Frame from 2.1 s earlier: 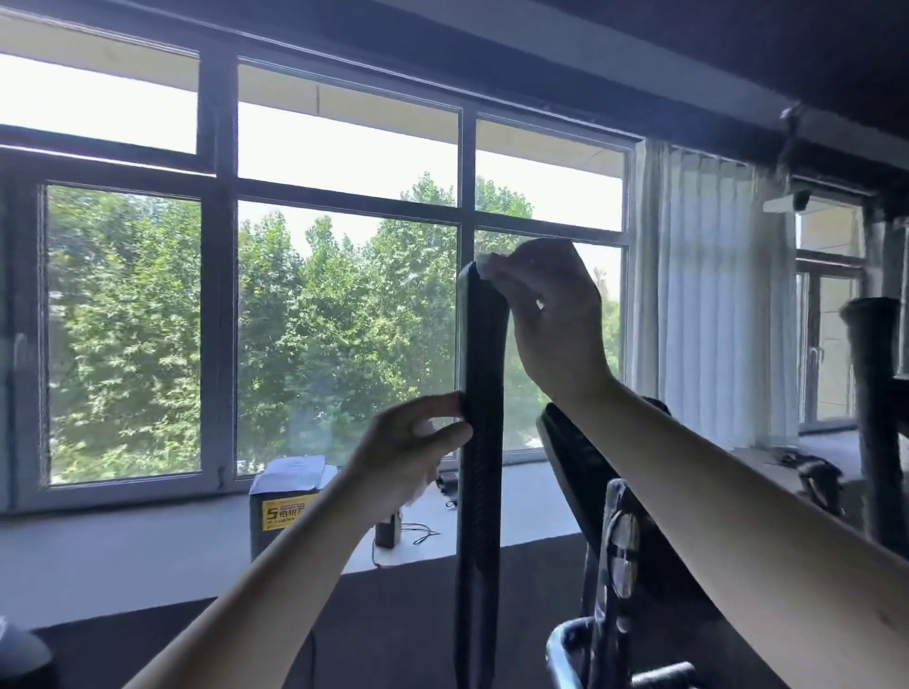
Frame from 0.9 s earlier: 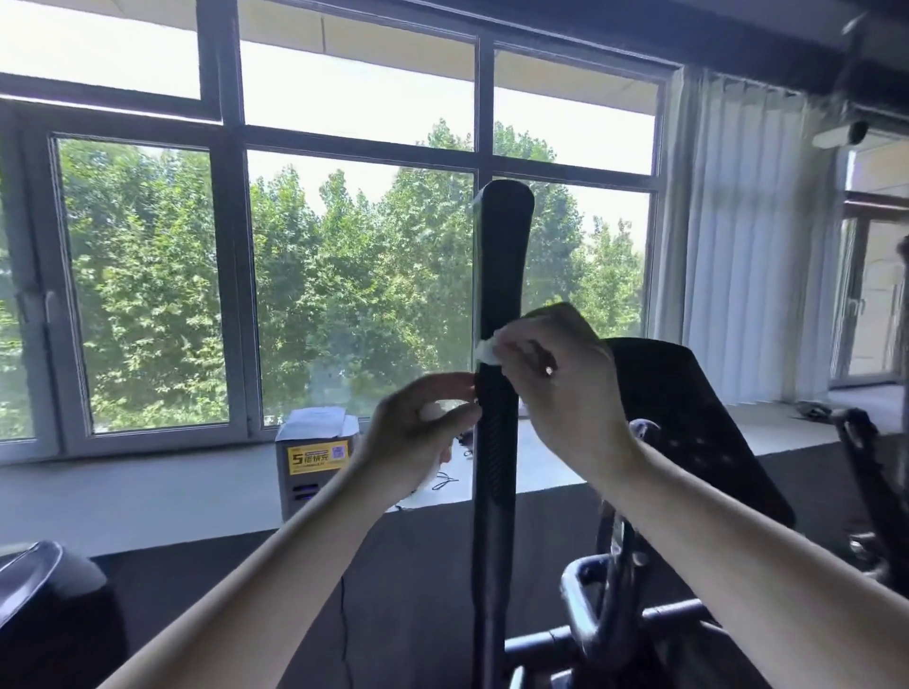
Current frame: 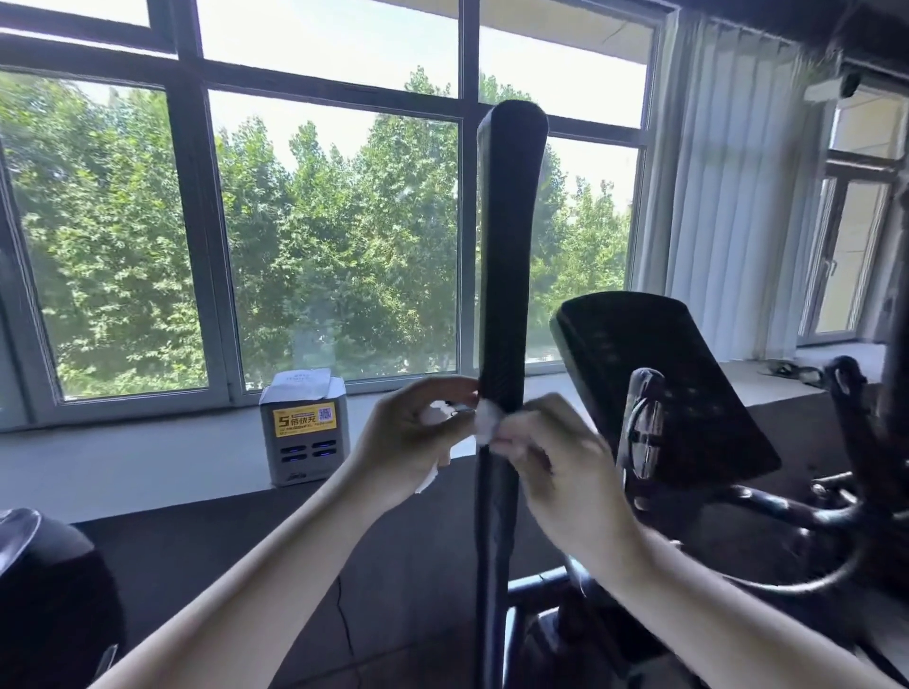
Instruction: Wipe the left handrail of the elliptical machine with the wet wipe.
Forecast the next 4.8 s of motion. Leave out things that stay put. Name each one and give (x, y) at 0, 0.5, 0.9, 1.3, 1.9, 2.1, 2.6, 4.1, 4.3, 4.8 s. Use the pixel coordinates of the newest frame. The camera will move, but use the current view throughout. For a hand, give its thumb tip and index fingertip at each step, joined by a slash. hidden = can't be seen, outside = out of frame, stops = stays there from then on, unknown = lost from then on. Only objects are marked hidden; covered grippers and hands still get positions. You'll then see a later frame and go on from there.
white wet wipe: (487, 420) (485, 452) (488, 453) (488, 519) (510, 469) (515, 503) (485, 547) (544, 147) (550, 156) (525, 319)
crumpled white wipe wrapper: (428, 476) (429, 508) (432, 519) (431, 525) (436, 520) (437, 520) (438, 525) hidden hidden hidden
left hand: (472, 416)/(478, 395) (474, 442)/(478, 425) (474, 454)/(476, 432) (474, 455)/(478, 441) (470, 449)/(477, 436) (474, 448)/(476, 433) (476, 453)/(478, 437) (492, 290)/(494, 285) (491, 294)/(491, 287) (483, 304)/(496, 294)
right hand: (519, 438)/(507, 436) (512, 465)/(503, 466) (515, 438)/(507, 443) (505, 522)/(502, 528) (519, 476)/(518, 470) (522, 503)/(519, 505) (494, 560)/(496, 554) (551, 146)/(540, 150) (550, 160)/(547, 172) (532, 332)/(518, 332)

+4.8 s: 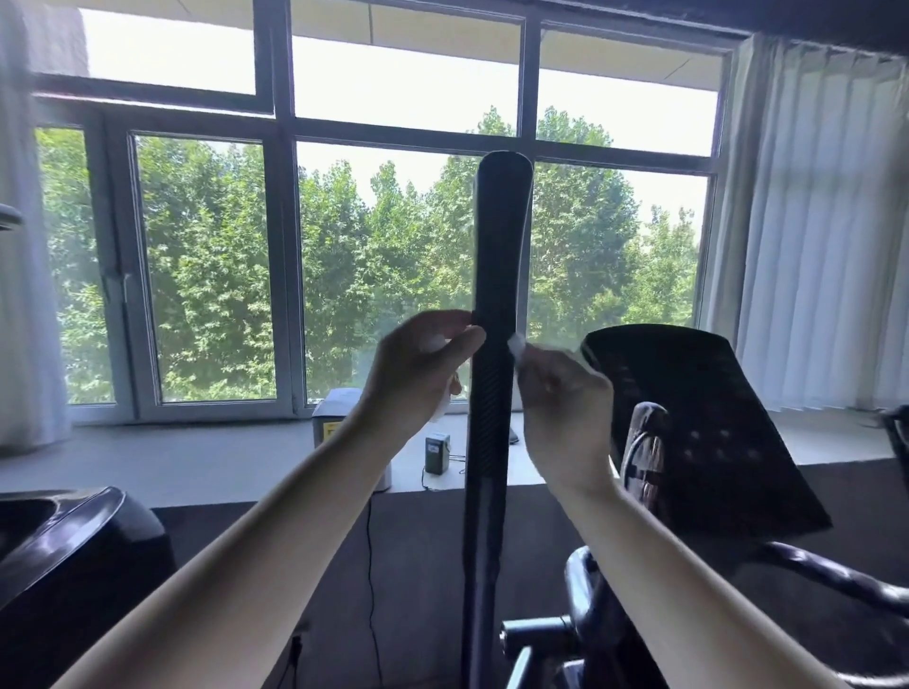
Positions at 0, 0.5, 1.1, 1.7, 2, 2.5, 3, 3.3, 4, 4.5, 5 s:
white wet wipe: (517, 347) (505, 388) (491, 458) (472, 482) (449, 368) (464, 157) (482, 262) (470, 241) (475, 330) (459, 458) (465, 571)
crumpled white wipe wrapper: hidden (430, 504) (426, 558) (403, 563) hidden hidden hidden hidden hidden (419, 461) (431, 570)
left hand: (474, 332)/(483, 323) (467, 432)/(470, 420) (466, 490)/(466, 477) (449, 492)/(453, 479) (449, 394)/(451, 382) (459, 173)/(465, 161) (471, 273)/(479, 277) (467, 244)/(469, 249) (472, 333)/(464, 335) (460, 459)/(452, 454) (459, 574)/(454, 575)
right hand: (523, 360)/(510, 359) (520, 388)/(506, 383) (507, 473)/(504, 468) (485, 495)/(484, 495) (460, 388)/(452, 379) (515, 247)/(517, 211) (515, 254)/(500, 212) (504, 261)/(491, 219) (513, 344)/(505, 304) (511, 430)/(504, 382) (506, 471)/(501, 435)

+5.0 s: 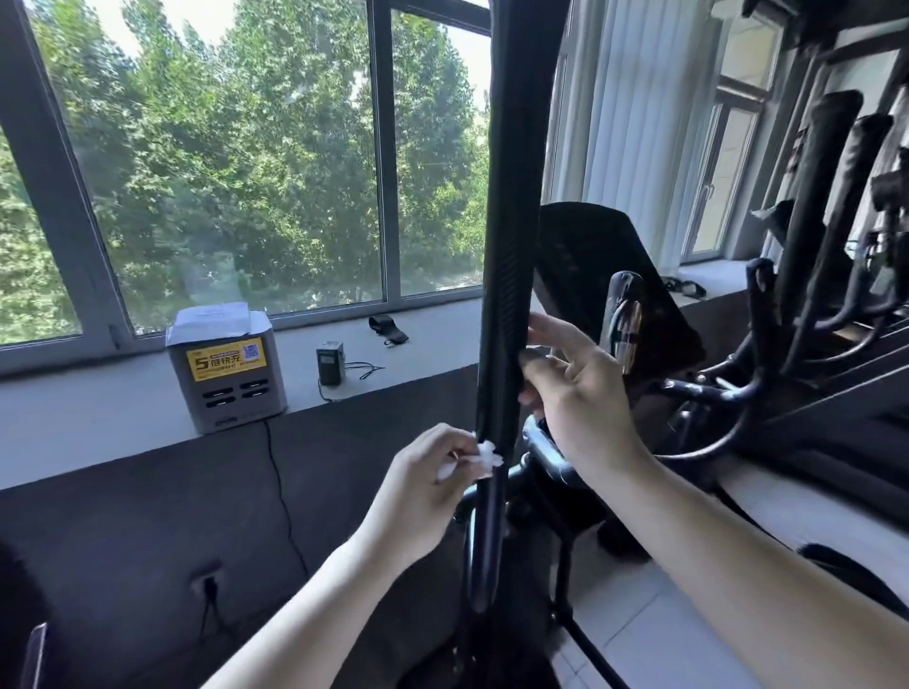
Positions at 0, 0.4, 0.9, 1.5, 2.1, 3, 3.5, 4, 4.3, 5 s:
white wet wipe: (484, 459) (485, 401) (482, 432) (529, 318) (517, 396) (504, 479) (497, 549) (501, 511) (497, 579) (484, 592)
crumpled white wipe wrapper: (447, 467) (444, 415) (433, 450) (451, 420) (450, 426) (441, 475) (440, 483) (438, 530) (446, 557) (469, 587)
left hand: (476, 463)/(476, 465) (478, 408)/(472, 409) (470, 435)/(472, 433) (490, 402)/(488, 384) (489, 409)/(487, 393) (482, 464)/(482, 455) (479, 478)/(477, 474) (473, 520)/(472, 512) (472, 535)/(473, 527) (484, 549)/(474, 541)
right hand: (523, 354)/(513, 318) (524, 354)/(512, 321) (529, 421)/(526, 415) (531, 326)/(525, 320) (519, 399)/(517, 392) (514, 465)/(508, 459) (486, 557)/(481, 558) (489, 524)/(491, 526) (486, 595)/(502, 606) (489, 597)/(483, 578)

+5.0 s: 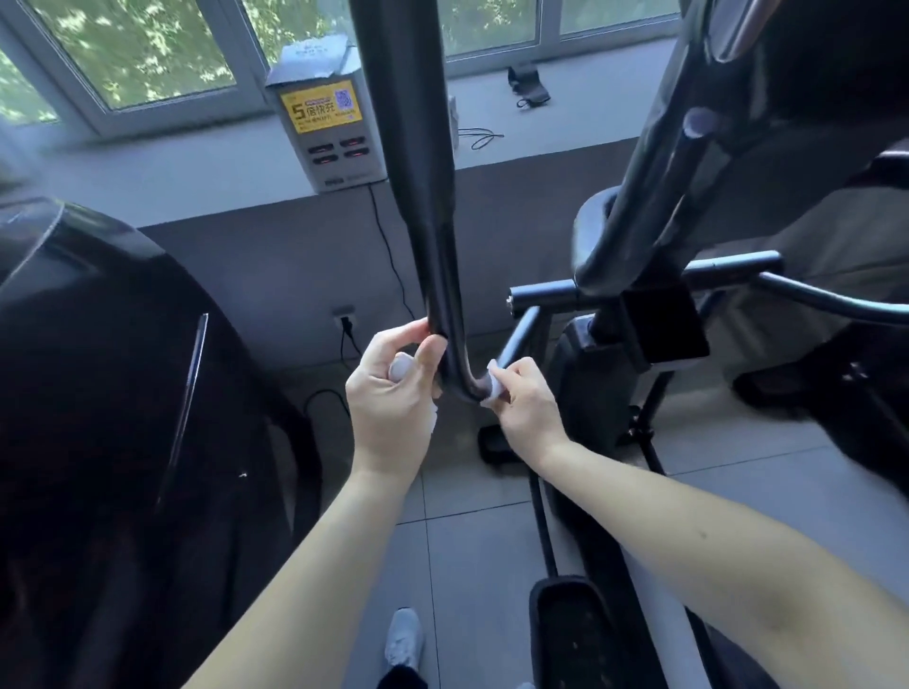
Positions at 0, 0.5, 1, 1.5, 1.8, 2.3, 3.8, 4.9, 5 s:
white wet wipe: (493, 385) (522, 337) (497, 384) (474, 422) (381, 430) (308, 333) (449, 216) hidden hidden
crumpled white wipe wrapper: (403, 369) (404, 368) (402, 366) (377, 411) (336, 422) (271, 321) (449, 188) outside hidden
left hand: (433, 337)/(430, 327) (435, 340)/(429, 331) (437, 340)/(431, 333) (423, 397)/(424, 384) (371, 419)/(367, 426) (297, 318)/(292, 327) (433, 200)/(452, 194) unknown
right hand: (495, 391)/(498, 373) (512, 336)/(531, 351) (500, 390)/(505, 401) (469, 450)/(458, 409) (385, 448)/(384, 431) (320, 336)/(316, 338) (451, 238)/(458, 237) unknown

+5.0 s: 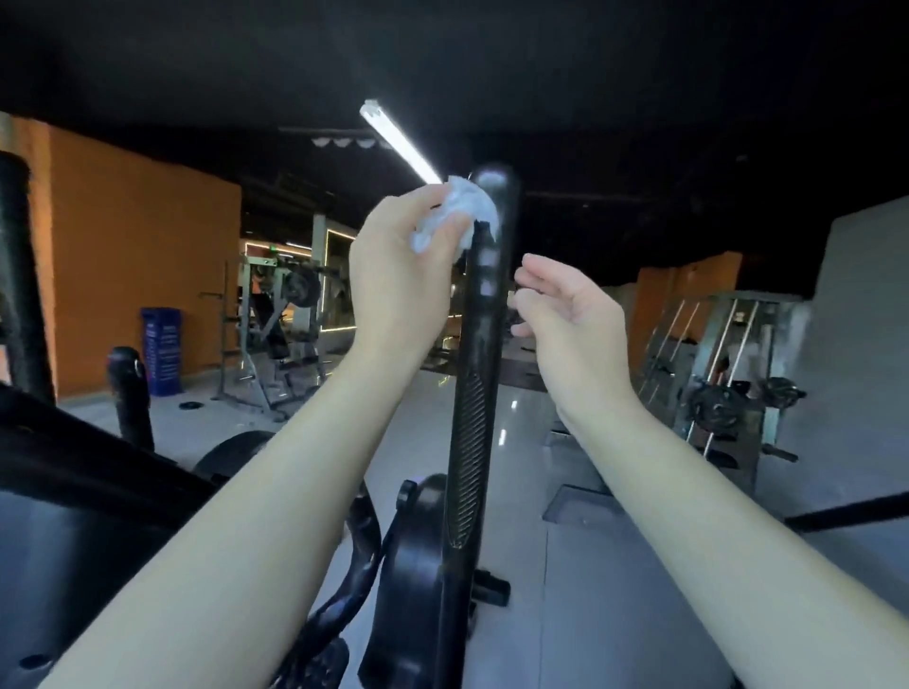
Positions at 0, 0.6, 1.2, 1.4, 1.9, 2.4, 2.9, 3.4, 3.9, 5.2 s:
white wet wipe: (466, 210) (488, 268) (491, 319) (506, 274) (488, 189) (473, 196) (489, 245) (483, 327) (485, 399) (459, 391)
crumpled white wipe wrapper: (422, 239) (432, 298) (442, 353) (455, 318) (427, 327) (426, 332) (422, 379) (420, 392) (415, 395) (420, 404)
left hand: (455, 210)/(458, 194) (470, 288)/(475, 291) (475, 332)/(484, 322) (489, 292)/(511, 267) (463, 310)/(469, 287) (464, 321)/(472, 291) (457, 366)/(465, 344) (455, 380)/(461, 360) (452, 375)/(456, 360) (452, 389)/(456, 387)
right hand: (525, 294)/(525, 252) (515, 295)/(502, 263) (514, 310)/(501, 288) (510, 291)/(503, 260) (498, 213)/(482, 205) (487, 198)/(469, 201) (506, 243)/(485, 240) (494, 321)/(481, 320) (486, 397)/(482, 400) (518, 424)/(506, 375)

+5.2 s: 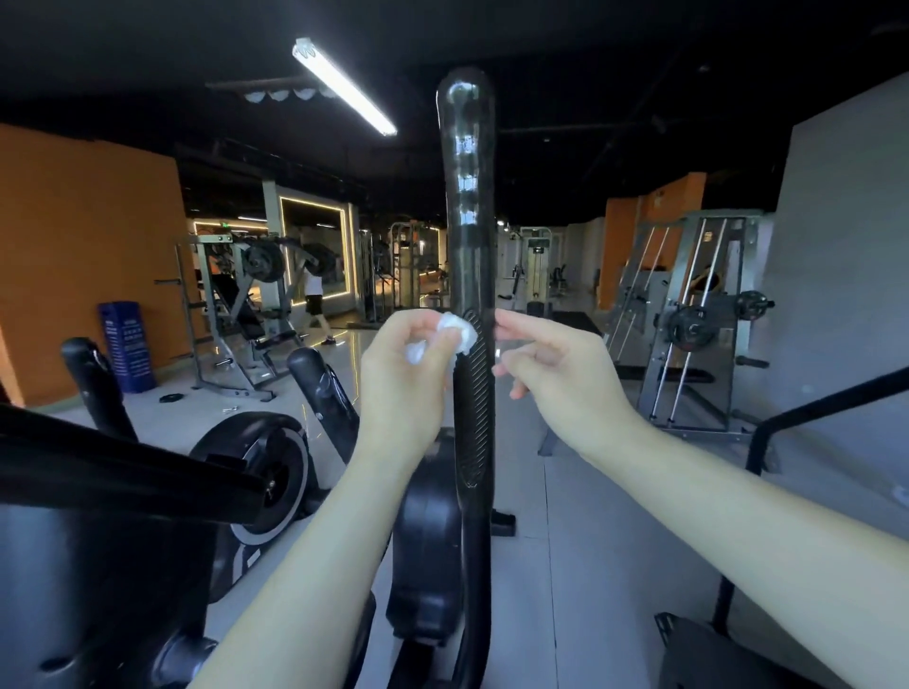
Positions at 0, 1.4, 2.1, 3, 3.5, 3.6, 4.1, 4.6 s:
white wet wipe: (456, 332) (488, 435) (463, 403) (481, 505) (490, 502) (501, 470) (474, 482) (481, 582)
crumpled white wipe wrapper: (416, 351) (448, 455) (421, 468) (423, 514) (424, 520) (424, 521) (424, 528) (438, 613)
left hand: (448, 331)/(452, 328) (492, 427)/(495, 436) (453, 451)/(456, 435) (453, 489)/(457, 484) (453, 496)/(455, 487) (454, 499)/(458, 490) (454, 503)/(455, 496) (475, 583)/(473, 572)
right hand: (520, 358)/(502, 309) (494, 427)/(490, 426) (478, 400)/(463, 403) (496, 506)/(487, 508) (508, 501)/(501, 504) (514, 472)/(503, 472) (492, 486)/(479, 485) (489, 574)/(489, 581)

